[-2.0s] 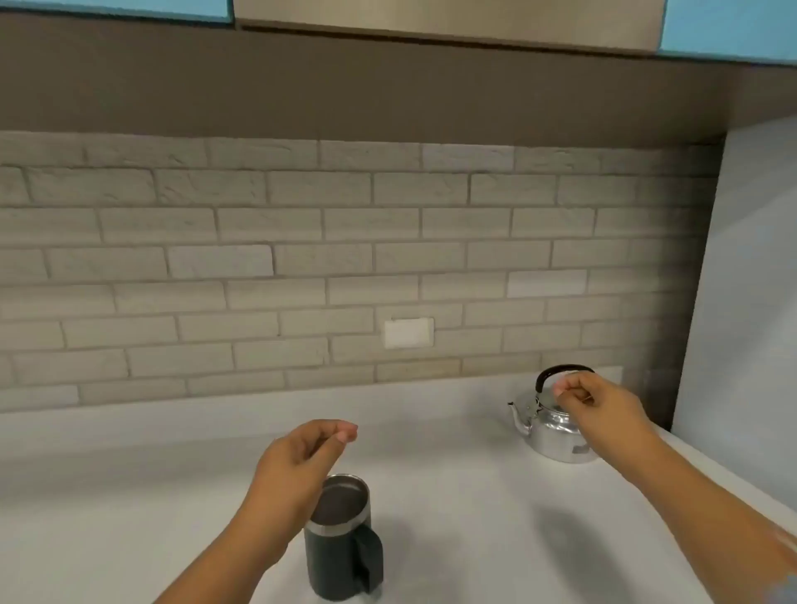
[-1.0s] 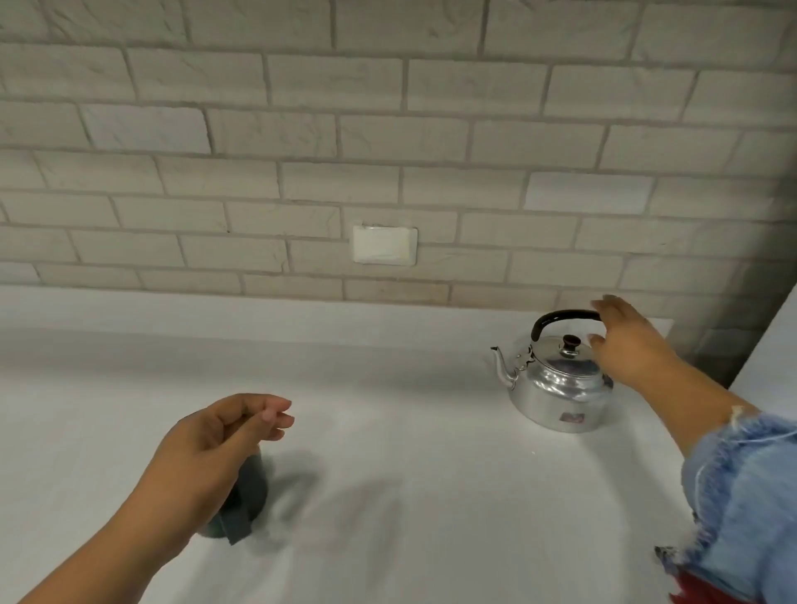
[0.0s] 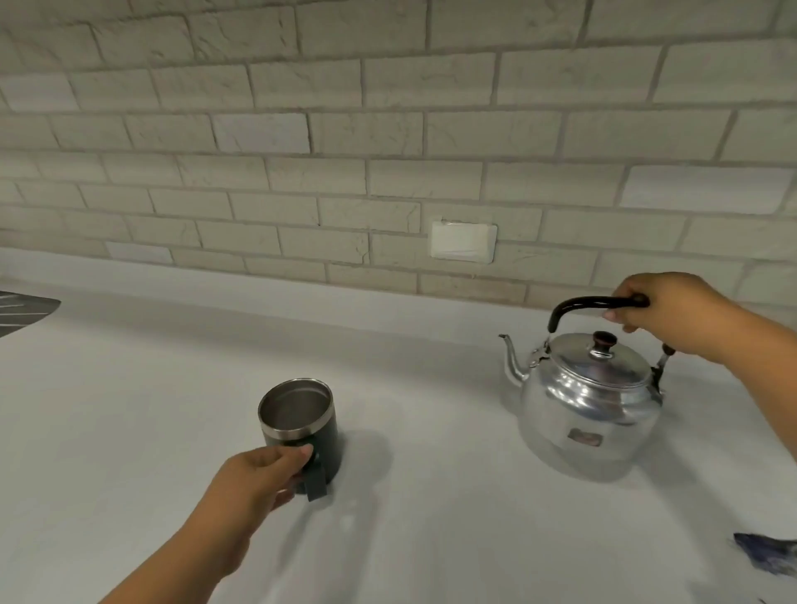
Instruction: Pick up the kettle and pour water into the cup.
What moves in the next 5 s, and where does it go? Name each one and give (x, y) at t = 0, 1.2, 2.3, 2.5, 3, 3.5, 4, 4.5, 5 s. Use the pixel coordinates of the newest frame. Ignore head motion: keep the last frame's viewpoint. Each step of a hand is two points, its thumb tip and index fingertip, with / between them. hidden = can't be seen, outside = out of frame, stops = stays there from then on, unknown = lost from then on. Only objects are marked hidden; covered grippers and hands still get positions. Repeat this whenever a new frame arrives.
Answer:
silver kettle with black handle: (590, 407) (430, 443) (444, 445) (445, 445) (450, 445) (452, 442) (456, 443) stops
dark green mug with steel rim: (301, 435) (318, 434) (317, 434) (317, 434) (313, 434) stops
left hand: (309, 452)/(314, 468) (284, 445)/(281, 450) (284, 441)/(286, 442) (283, 439)/(288, 439) (281, 443)/(277, 450) stops
right hand: (603, 315)/(611, 314) (352, 327)/(340, 309) (344, 325)/(336, 313) (340, 327)/(335, 314) (336, 325)/(334, 313) stops

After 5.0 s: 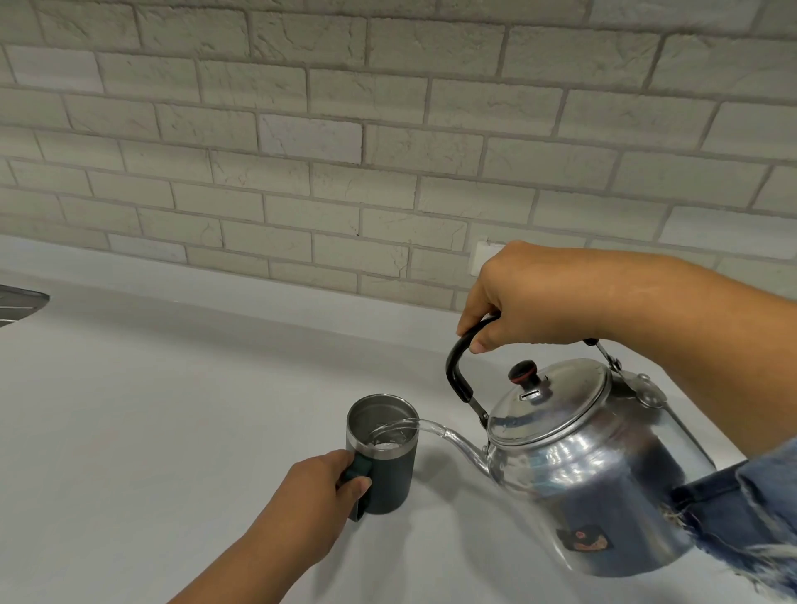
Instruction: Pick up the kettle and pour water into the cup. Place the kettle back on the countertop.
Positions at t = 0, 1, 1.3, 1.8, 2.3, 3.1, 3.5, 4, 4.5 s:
silver kettle with black handle: (590, 471) (591, 467) (590, 466) (562, 475) (531, 490) (686, 495) (714, 453) (745, 422) (724, 420)
left hand: (368, 467)/(366, 470) (369, 466)/(365, 474) (368, 466)/(363, 477) (369, 469)/(364, 482) (369, 468)/(366, 479) (476, 474)/(481, 487) (499, 498)/(507, 502) (503, 498)/(519, 486) (518, 501)/(519, 484)
right hand: (461, 348)/(448, 336) (457, 341)/(444, 329) (456, 337)/(444, 325) (466, 349)/(449, 334) (498, 376)/(504, 366) (702, 388)/(709, 388) (731, 368)/(739, 374) (760, 362)/(762, 362) (764, 402)/(756, 390)

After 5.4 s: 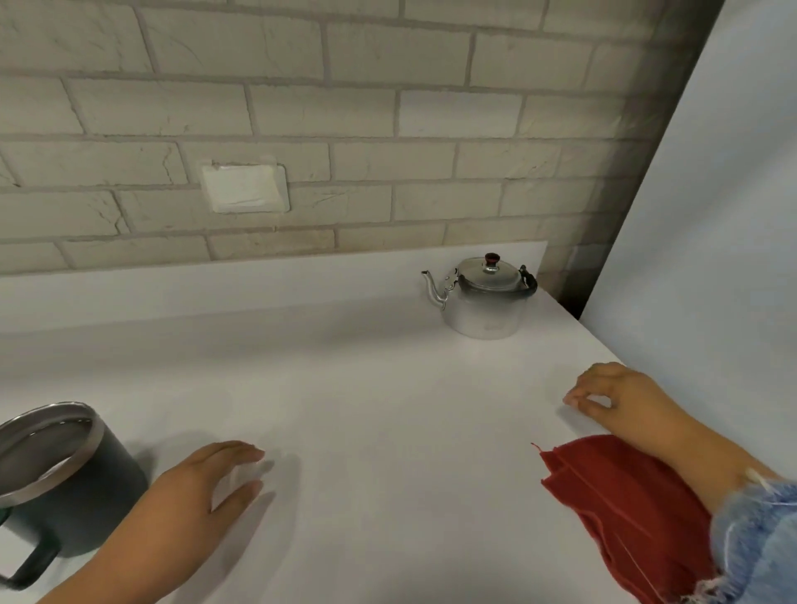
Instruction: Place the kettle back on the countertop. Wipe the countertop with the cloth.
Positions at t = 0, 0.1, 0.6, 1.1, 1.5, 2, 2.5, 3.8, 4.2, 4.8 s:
red cloth: (633, 513) (639, 527) (567, 478) outside (473, 398) (260, 465) outside outside outside outside
left hand: (265, 486)/(275, 455) (269, 495)/(281, 469) (217, 538)/(239, 514) (110, 580)/(134, 557) outside/(87, 603) outside/(92, 587) outside/(73, 596) outside outside outside
right hand: (575, 406)/(562, 408) (587, 451)/(584, 451) (515, 466)/(535, 421) outside/(195, 585) (433, 397)/(456, 374) (238, 480)/(211, 452) (241, 581)/(166, 590) outside outside outside

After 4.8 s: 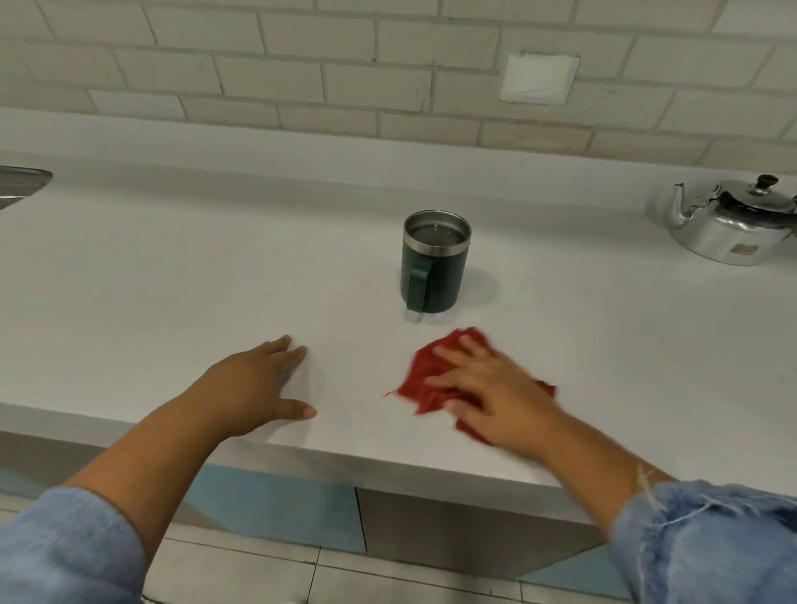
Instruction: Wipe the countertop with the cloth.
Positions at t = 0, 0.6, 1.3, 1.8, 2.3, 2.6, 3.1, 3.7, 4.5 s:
red cloth: (463, 381) (279, 381) (294, 277) (341, 278) (235, 310) (449, 228) (627, 296) (489, 216) (403, 224)
left hand: (320, 404)/(307, 335) (148, 332)/(165, 309) (106, 324)/(117, 288) (107, 324)/(118, 287) (115, 323)/(124, 291) (197, 298)/(204, 274) (288, 282)/(283, 252) (302, 267)/(299, 236) (410, 228)/(424, 205)
right hand: (445, 403)/(425, 376) (248, 420)/(227, 380) (262, 283)/(272, 259) (316, 279)/(324, 259) (254, 315)/(217, 297) (461, 232)/(444, 200) (584, 287)/(614, 278) (481, 220)/(476, 205) (479, 224)/(484, 208)

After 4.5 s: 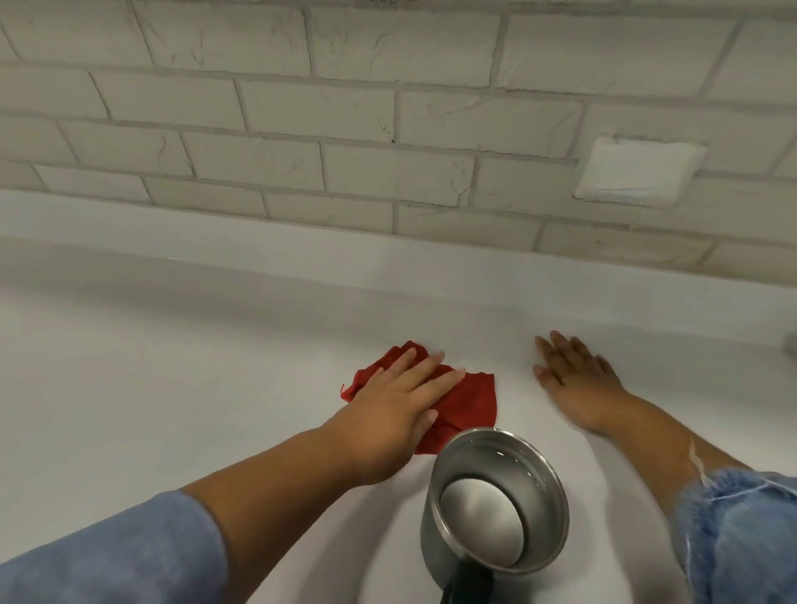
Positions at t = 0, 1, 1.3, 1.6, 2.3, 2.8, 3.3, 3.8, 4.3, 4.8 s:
red cloth: (426, 396) (160, 455) outside outside outside outside (206, 466) (145, 371) outside outside
left hand: (438, 406)/(461, 364) (191, 443)/(223, 403) outside outside outside outside outside outside outside outside
right hand: (538, 365)/(542, 335) (539, 367)/(540, 337) (563, 386)/(569, 357) (663, 311)/(646, 288) outside outside (156, 487)/(232, 431) (114, 399)/(154, 355) outside (16, 413)/(55, 368)

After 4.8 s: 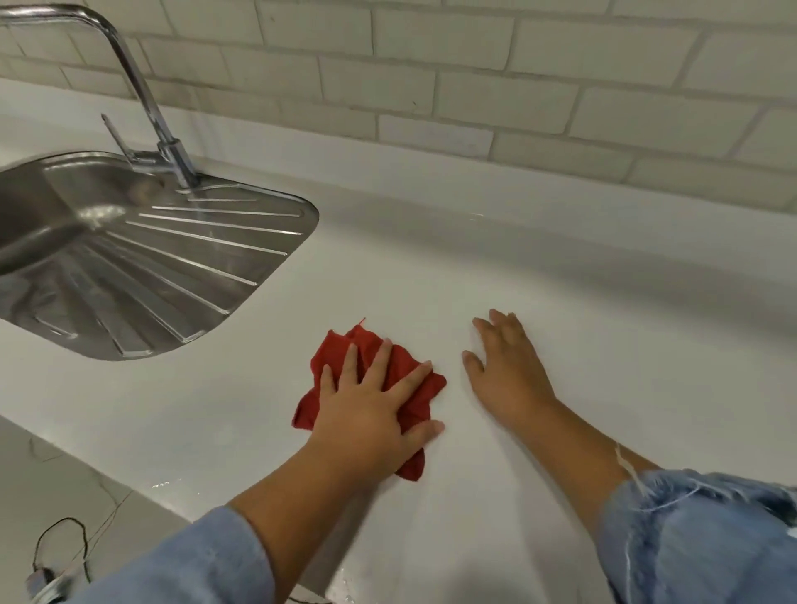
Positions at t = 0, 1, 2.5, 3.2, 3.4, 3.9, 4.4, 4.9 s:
red cloth: (370, 392) (202, 448) (373, 257) (453, 241) (384, 228) (304, 301) (239, 328) (372, 359)
left hand: (441, 418)/(430, 356) (228, 480)/(267, 434) (403, 256)/(410, 238) (485, 244)/(497, 231) (418, 228)/(417, 210) (342, 305)/(350, 277) (247, 306)/(266, 296) (366, 314)/(394, 317)
right hand: (471, 349)/(479, 313) (470, 348)/(463, 320) (507, 295)/(516, 273) (508, 294)/(515, 273) (508, 295)/(515, 274) (511, 298)/(518, 275) (510, 351)/(509, 328) (391, 383)/(418, 293)

